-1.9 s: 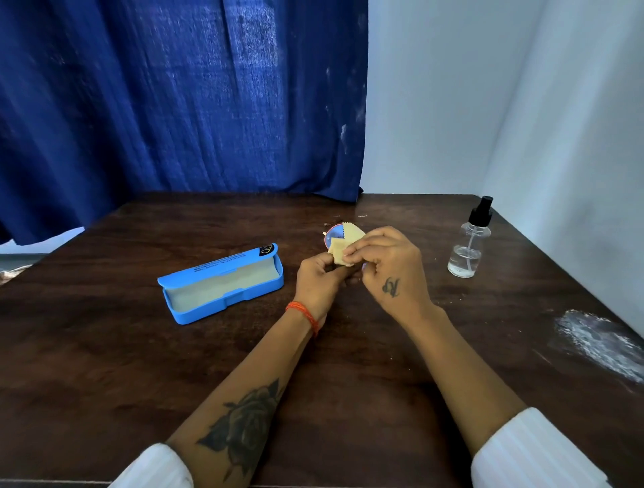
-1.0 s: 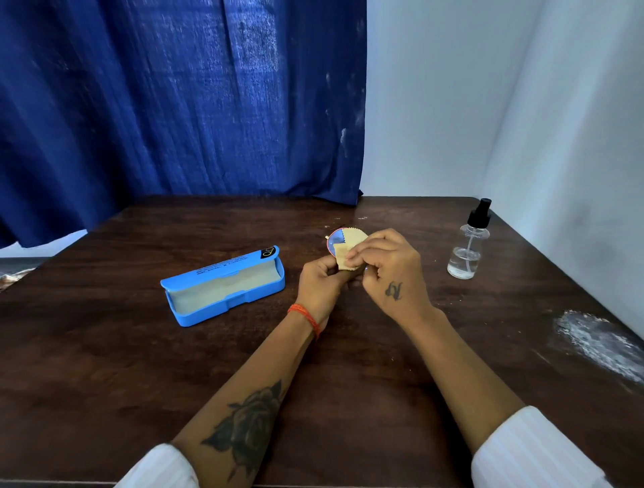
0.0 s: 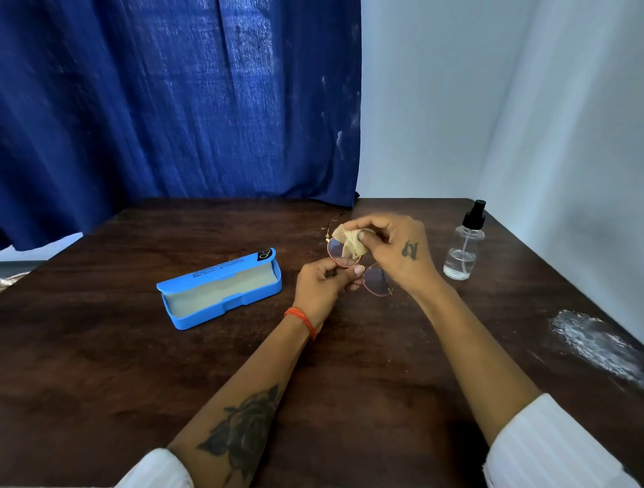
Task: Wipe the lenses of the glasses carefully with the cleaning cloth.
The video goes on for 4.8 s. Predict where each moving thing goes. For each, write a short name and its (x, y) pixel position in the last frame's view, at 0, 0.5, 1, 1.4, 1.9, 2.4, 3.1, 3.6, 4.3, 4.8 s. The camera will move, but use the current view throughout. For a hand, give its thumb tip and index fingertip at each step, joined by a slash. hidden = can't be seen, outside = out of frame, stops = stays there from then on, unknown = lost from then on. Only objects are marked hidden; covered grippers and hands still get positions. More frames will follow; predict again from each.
round metal-framed glasses: (361, 265) (362, 264) (358, 262) (353, 259) (349, 253) (352, 257) (353, 252) (354, 256) (354, 262) (351, 264)
yellow cleaning cloth: (350, 241) (369, 229) (365, 249) (362, 265) (384, 270) (358, 273) (376, 250) (320, 257) (377, 286) (375, 300)
left hand: (359, 269)/(362, 267) (360, 269)/(363, 266) (356, 267)/(359, 262) (354, 267)/(359, 259) (349, 259)/(351, 256) (353, 260)/(358, 259) (355, 258)/(354, 255) (331, 271)/(335, 268) (349, 267)/(356, 265) (347, 265)/(351, 266)
right hand: (361, 233)/(345, 224) (378, 226)/(367, 214) (366, 246)/(355, 235) (370, 268)/(356, 258) (385, 273)/(388, 264) (363, 278)/(358, 267) (375, 250)/(381, 242) (321, 249)/(315, 235) (392, 291)/(374, 280) (389, 300)/(375, 295)

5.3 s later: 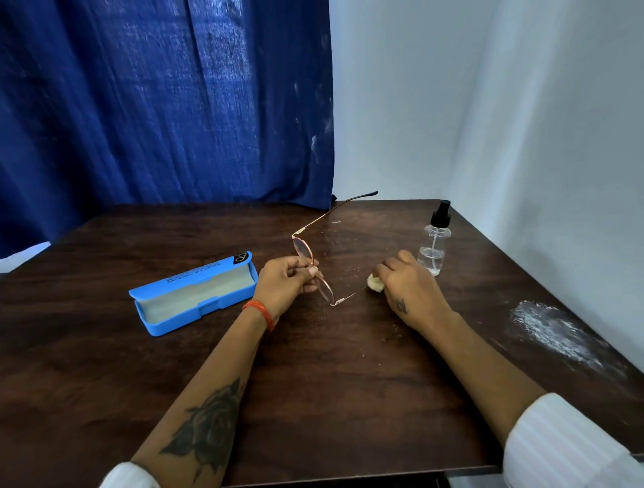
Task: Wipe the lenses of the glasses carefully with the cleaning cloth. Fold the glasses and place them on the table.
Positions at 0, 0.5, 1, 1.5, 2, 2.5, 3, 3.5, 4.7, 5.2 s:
round metal-framed glasses: (317, 269) (314, 267) (315, 267) (312, 267) (313, 261) (317, 259) (335, 273) (354, 286) (367, 276) (367, 284)
yellow cleaning cloth: (375, 283) (402, 224) (316, 227) (397, 193) (355, 327) stops
left hand: (314, 268)/(319, 262) (312, 267)/(317, 261) (313, 266)/(319, 262) (311, 266)/(315, 260) (312, 261)/(316, 256) (316, 260)/(318, 252) (293, 244)/(306, 242) (320, 264)/(327, 259) (329, 290)/(335, 289) (338, 291)/(342, 286)
right hand: (394, 286)/(387, 280) (412, 231)/(407, 212) (329, 216)/(319, 210) (413, 195)/(403, 185) (374, 321)/(349, 318) (352, 267)/(352, 261) (373, 260)/(378, 246) (386, 280)/(378, 270) (390, 279)/(396, 281) (407, 304)/(398, 297)

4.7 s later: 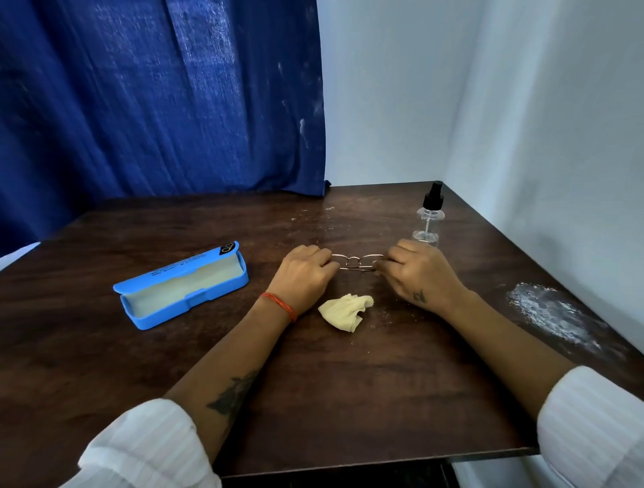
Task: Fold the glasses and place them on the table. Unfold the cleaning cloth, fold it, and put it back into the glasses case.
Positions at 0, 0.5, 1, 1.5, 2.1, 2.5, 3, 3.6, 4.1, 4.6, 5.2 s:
round metal-framed glasses: (354, 263) (356, 269) (342, 272) stops
yellow cleaning cloth: (345, 311) (345, 311) (345, 311) (335, 311) (297, 319) (308, 320) (286, 337) (285, 345) (290, 341) (291, 375) (257, 354)
left hand: (319, 278)/(325, 276) (328, 279)/(333, 273) (338, 287)/(337, 278) (327, 287)/(330, 287) (299, 295)/(303, 290) (305, 299)/(302, 280) (302, 293)/(311, 291) (289, 319)/(296, 308) (261, 331)/(267, 329) (261, 330)/(251, 370) (246, 338)/(240, 335)
right hand: (381, 265)/(388, 267) (399, 289)/(391, 283) (361, 282)/(361, 272) (337, 291)/(345, 289) (313, 293)/(318, 288) (310, 299)/(312, 271) (292, 299)/(304, 293) (315, 308)/(316, 307) (350, 309)/(334, 311) (338, 320)/(336, 315) (319, 317)/(321, 315)

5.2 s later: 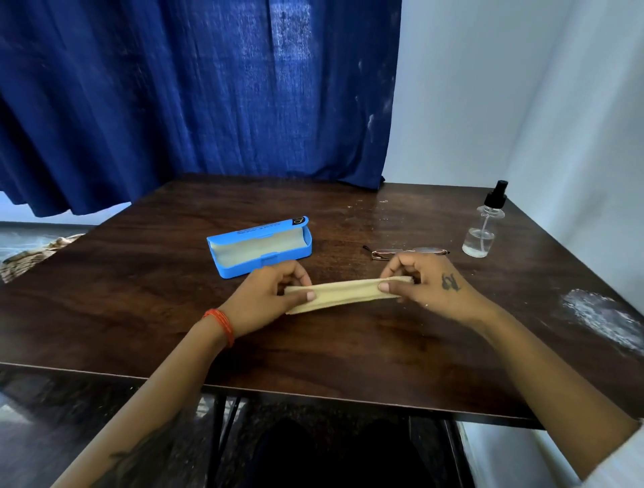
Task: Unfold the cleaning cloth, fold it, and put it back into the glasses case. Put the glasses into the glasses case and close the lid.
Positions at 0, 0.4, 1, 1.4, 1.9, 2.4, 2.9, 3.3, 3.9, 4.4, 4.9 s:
round metal-framed glasses: (408, 254) (408, 254) (408, 254) (408, 254) (408, 254) (408, 254) (408, 254) (405, 251) (360, 235) (262, 241) (269, 249)
yellow cleaning cloth: (344, 294) (264, 250) (235, 240) (226, 240) (250, 235) (256, 232) (243, 238) stops
blue glasses case: (261, 248) (261, 248) (261, 248) (257, 243) (263, 241) (267, 241) (252, 243) (275, 243) stops
left hand: (315, 295)/(311, 290) (242, 257)/(239, 247) (231, 246)/(204, 222) (233, 248)/(211, 231) (239, 232)/(237, 229) (227, 222)/(229, 229) (215, 222)/(216, 227) (237, 223)/(238, 227) (240, 225)/(241, 228) (239, 226)/(241, 231) (247, 231)/(247, 233)
right hand: (380, 286)/(382, 285) (319, 247)/(317, 237) (291, 235)/(299, 235) (268, 259)/(261, 249) (219, 279)/(227, 252) (226, 280)/(229, 251) (362, 274)/(359, 246) (418, 263)/(410, 255) (377, 240)/(377, 242) (287, 246)/(285, 248) (301, 254)/(284, 247)

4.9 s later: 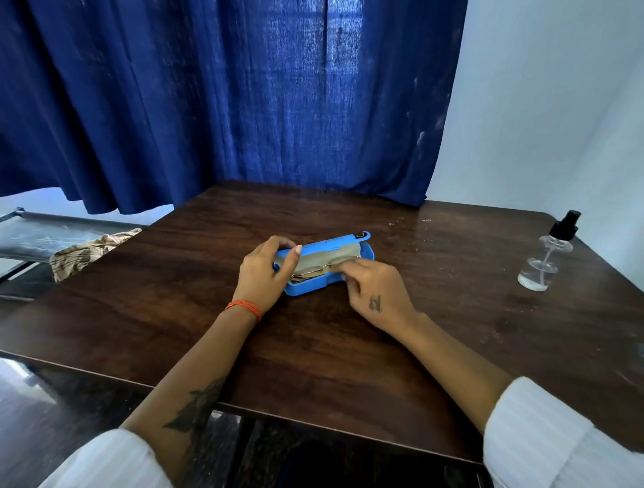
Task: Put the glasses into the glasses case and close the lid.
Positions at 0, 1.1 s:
left hand: (297, 247)/(295, 249) (307, 284)/(310, 253)
right hand: (350, 275)/(332, 267) (345, 267)/(341, 243)

